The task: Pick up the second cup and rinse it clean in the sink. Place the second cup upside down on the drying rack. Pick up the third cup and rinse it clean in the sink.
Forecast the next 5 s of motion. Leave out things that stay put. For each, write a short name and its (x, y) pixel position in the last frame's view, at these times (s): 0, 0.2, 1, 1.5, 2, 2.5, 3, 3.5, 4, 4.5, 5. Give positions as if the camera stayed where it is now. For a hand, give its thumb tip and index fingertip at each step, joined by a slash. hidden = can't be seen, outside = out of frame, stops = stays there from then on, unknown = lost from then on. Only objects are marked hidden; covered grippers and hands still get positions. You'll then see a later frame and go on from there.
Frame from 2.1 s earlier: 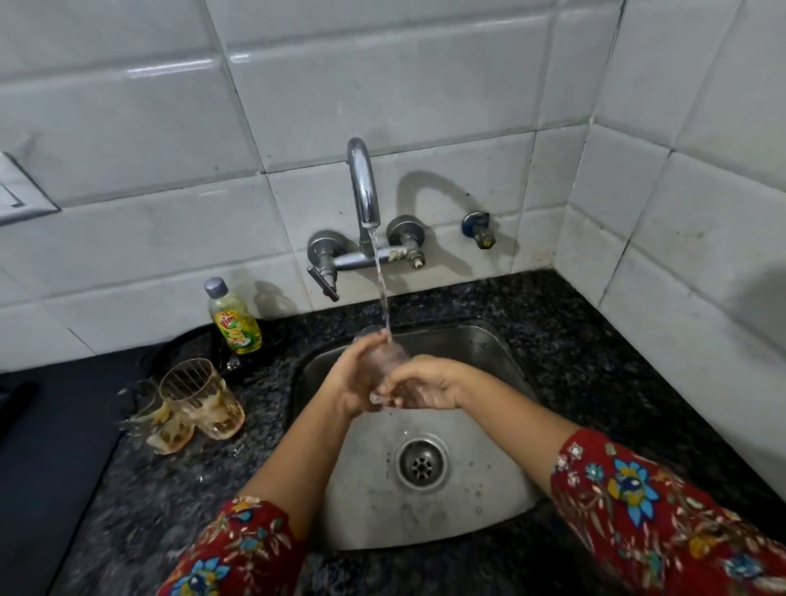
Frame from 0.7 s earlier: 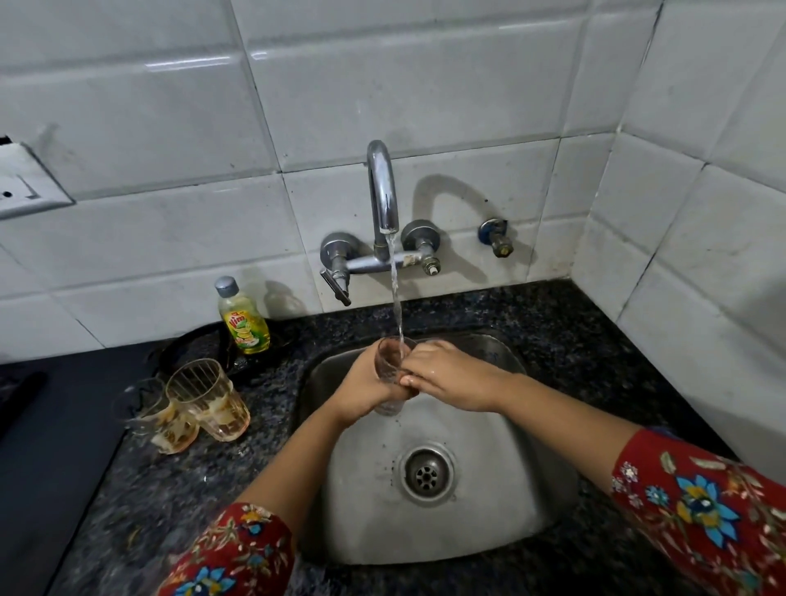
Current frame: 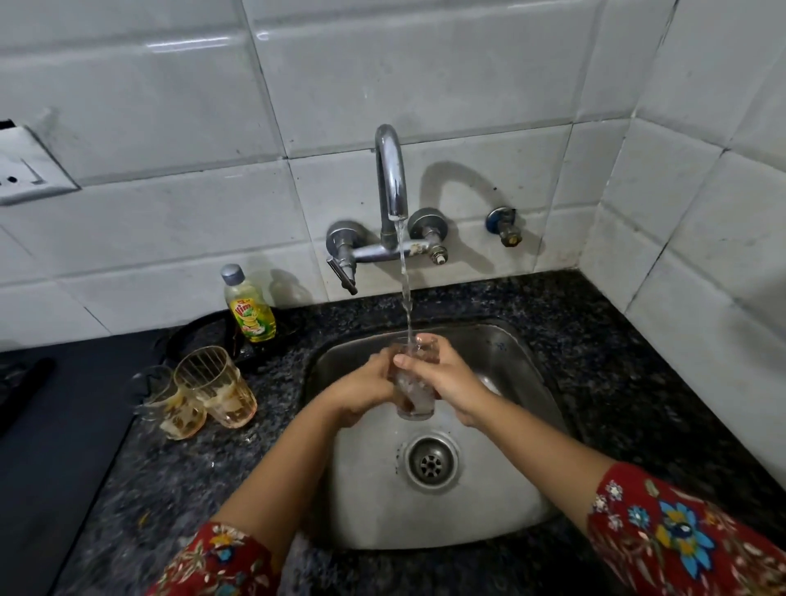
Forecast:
plain clear drinking glass: (415, 381) (427, 373) (454, 381) (457, 388) (267, 398) outside outside outside outside outside outside
left hand: (412, 409)/(414, 359) (371, 320)/(359, 291) (400, 392)/(389, 369) (406, 412)/(405, 396) (192, 393)/(198, 372) outside outside outside outside outside (46, 403)/(56, 385)
right hand: (395, 363)/(414, 337) (404, 374)/(422, 338) (460, 405)/(426, 364) (459, 389)/(427, 369) (220, 392)/(243, 362) outside outside outside outside outside (107, 334)/(86, 336)

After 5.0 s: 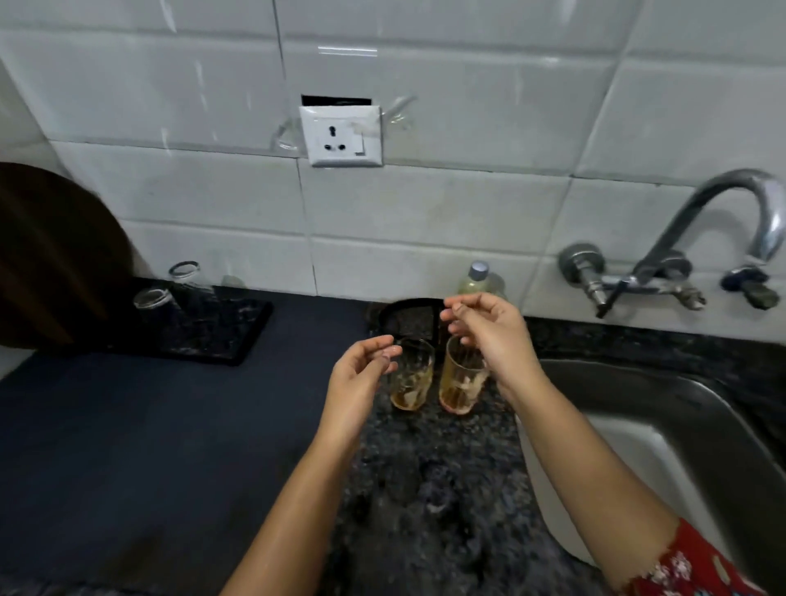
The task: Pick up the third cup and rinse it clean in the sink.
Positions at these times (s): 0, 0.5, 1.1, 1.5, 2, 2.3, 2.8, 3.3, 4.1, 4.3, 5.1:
ribbed clear drinking glass: (463, 375) (467, 376) (681, 411) (709, 419) (686, 431) (679, 428) (642, 416) (629, 419) (641, 429) (643, 417) (643, 418)
left hand: (387, 352)/(394, 338) (429, 376)/(438, 364) (616, 343)/(604, 337) (637, 276)/(611, 312) (607, 314)/(586, 321) (631, 370)/(621, 359) (654, 451)/(654, 407) (661, 452)/(656, 403) (673, 458)/(683, 414) (680, 445)/(689, 405) (685, 455)/(687, 409)
right hand: (454, 305)/(447, 303) (446, 384)/(470, 354) (667, 414)/(685, 387) (702, 429)/(707, 393) (682, 444)/(685, 403) (672, 446)/(678, 404) (695, 456)/(663, 425) (667, 434)/(652, 431) (673, 439)/(648, 432) (665, 437)/(647, 432) (666, 430)/(641, 421)

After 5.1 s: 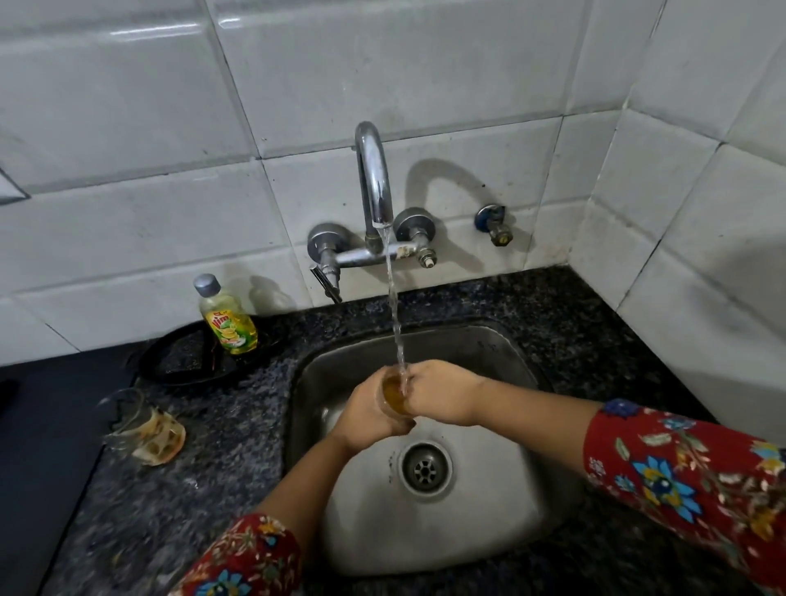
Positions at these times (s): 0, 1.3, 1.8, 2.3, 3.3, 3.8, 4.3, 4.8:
ribbed clear drinking glass: (394, 393) (393, 392) (396, 369) (405, 383) (389, 395) (392, 384) (388, 374) (390, 356)
left hand: (419, 424)/(419, 376) (414, 417)/(417, 366) (416, 399)/(409, 363) (410, 414)/(403, 346) (406, 406)/(413, 381) (413, 395)/(419, 371) (417, 376)/(414, 346) (419, 354)/(400, 333)
right hand: (409, 401)/(396, 396) (414, 396)/(407, 401) (416, 390)/(405, 405) (405, 396)/(388, 396) (399, 375)/(399, 372) (401, 361)/(404, 366) (392, 330)/(397, 347) (384, 316)/(390, 336)

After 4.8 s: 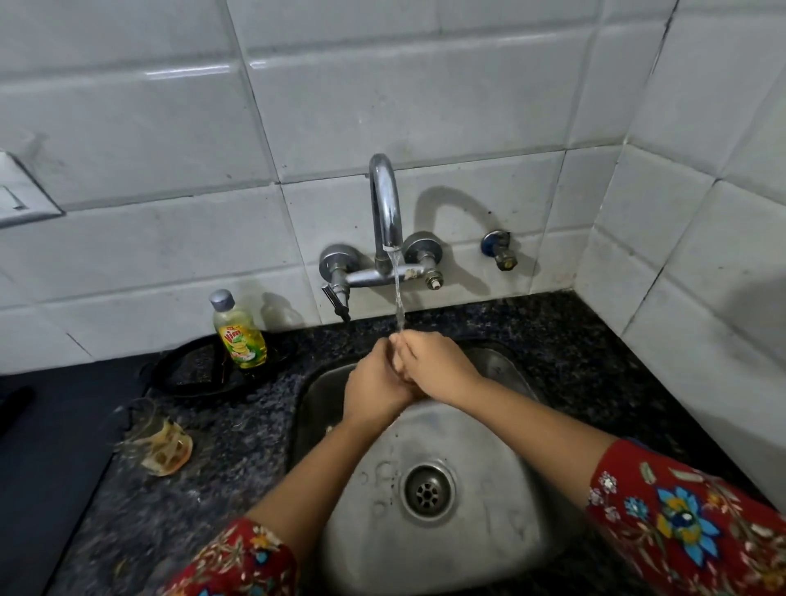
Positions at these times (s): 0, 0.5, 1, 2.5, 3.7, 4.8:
ribbed clear drinking glass: (395, 375) (392, 374) (393, 382) (401, 377) (417, 408) (425, 418)
left hand: (424, 374)/(406, 352) (424, 380)/(415, 344) (428, 385)/(416, 355) (400, 337)/(407, 346) (416, 359)/(425, 364) (346, 334)/(343, 322)
right hand: (391, 336)/(396, 355) (392, 336)/(395, 351) (385, 342)/(398, 360) (389, 417)/(390, 403) (400, 436)/(393, 424) (408, 442)/(420, 393)

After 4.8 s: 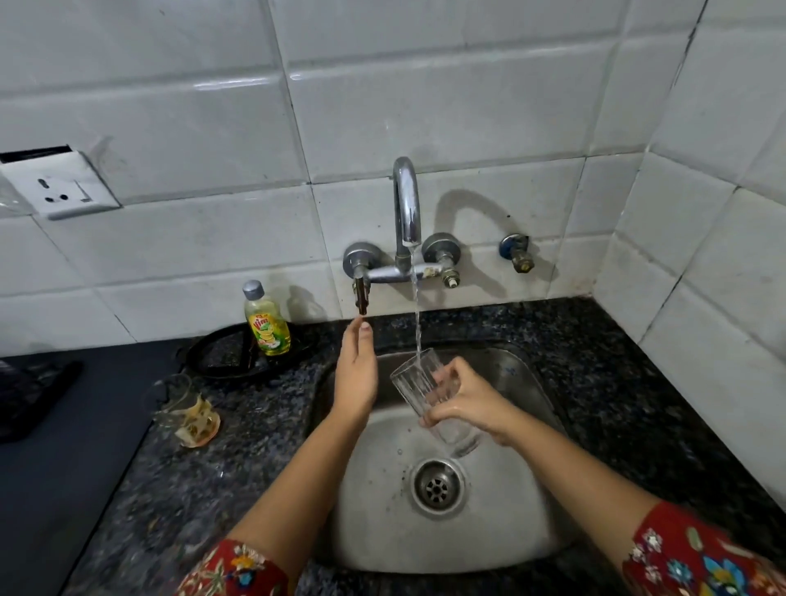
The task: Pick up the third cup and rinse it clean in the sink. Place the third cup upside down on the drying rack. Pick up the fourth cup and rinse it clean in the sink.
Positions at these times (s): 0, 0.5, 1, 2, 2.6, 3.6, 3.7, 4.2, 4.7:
ribbed clear drinking glass: (435, 403) (456, 430) (440, 396) (42, 332) (32, 353) (26, 363) stops
smooth clear drinking glass: (185, 412) (185, 412) (185, 412) (185, 412) (185, 412) (185, 412) (188, 409) (270, 403) (429, 402)
left hand: (364, 322)/(362, 313) (406, 424)/(401, 407) (451, 431)/(414, 377) outside outside (66, 407)/(62, 394) (83, 409)/(76, 397) (146, 402)/(151, 390) (355, 321)/(337, 314)
right hand: (418, 426)/(432, 383) (480, 454)/(463, 410) (438, 426)/(429, 373) outside/(19, 315) outside/(9, 338) (109, 412)/(146, 350) (128, 431)/(180, 357) (220, 414)/(259, 379) (402, 417)/(428, 373)

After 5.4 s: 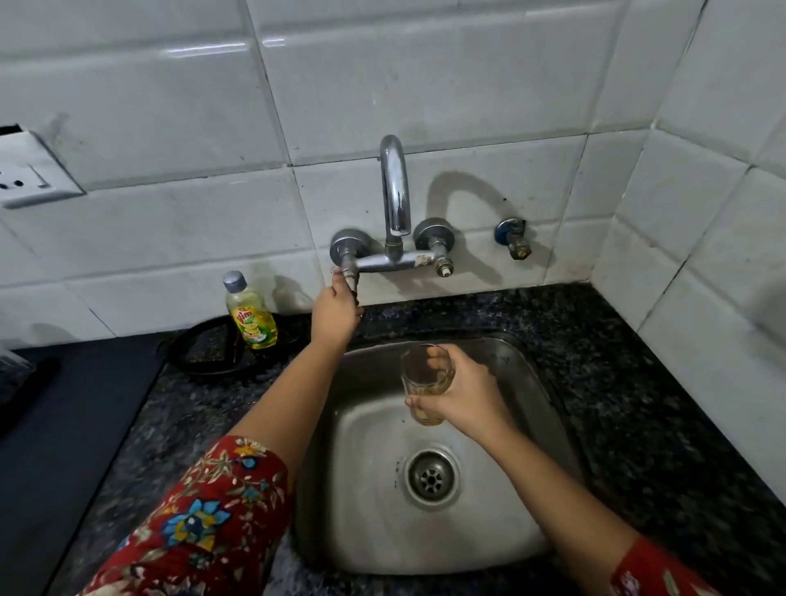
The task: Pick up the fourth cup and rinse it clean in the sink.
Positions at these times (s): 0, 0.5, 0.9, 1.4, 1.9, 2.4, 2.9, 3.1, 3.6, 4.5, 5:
smooth clear drinking glass: (427, 385) (415, 376) (408, 386) (398, 385) (399, 394) (400, 386) (398, 381) (399, 382) (391, 442) (401, 396) (406, 388)
left hand: (335, 267)/(359, 296) (429, 411)/(428, 360) (422, 410)/(423, 370) (417, 409)/(414, 374) (420, 420)/(416, 384) (422, 407)/(415, 377) (418, 402)/(414, 377) (415, 415)/(416, 373) (369, 458)/(375, 415) (416, 422)/(420, 380) (422, 409)/(421, 374)
right hand: (404, 402)/(426, 353) (396, 404)/(412, 346) (429, 399)/(417, 398) (422, 397)/(423, 398) (432, 394)/(428, 400) (419, 408)/(416, 413) (424, 392)/(416, 399) (425, 385)/(421, 394) (408, 456)/(390, 438) (430, 395)/(430, 403) (431, 392)/(429, 396)

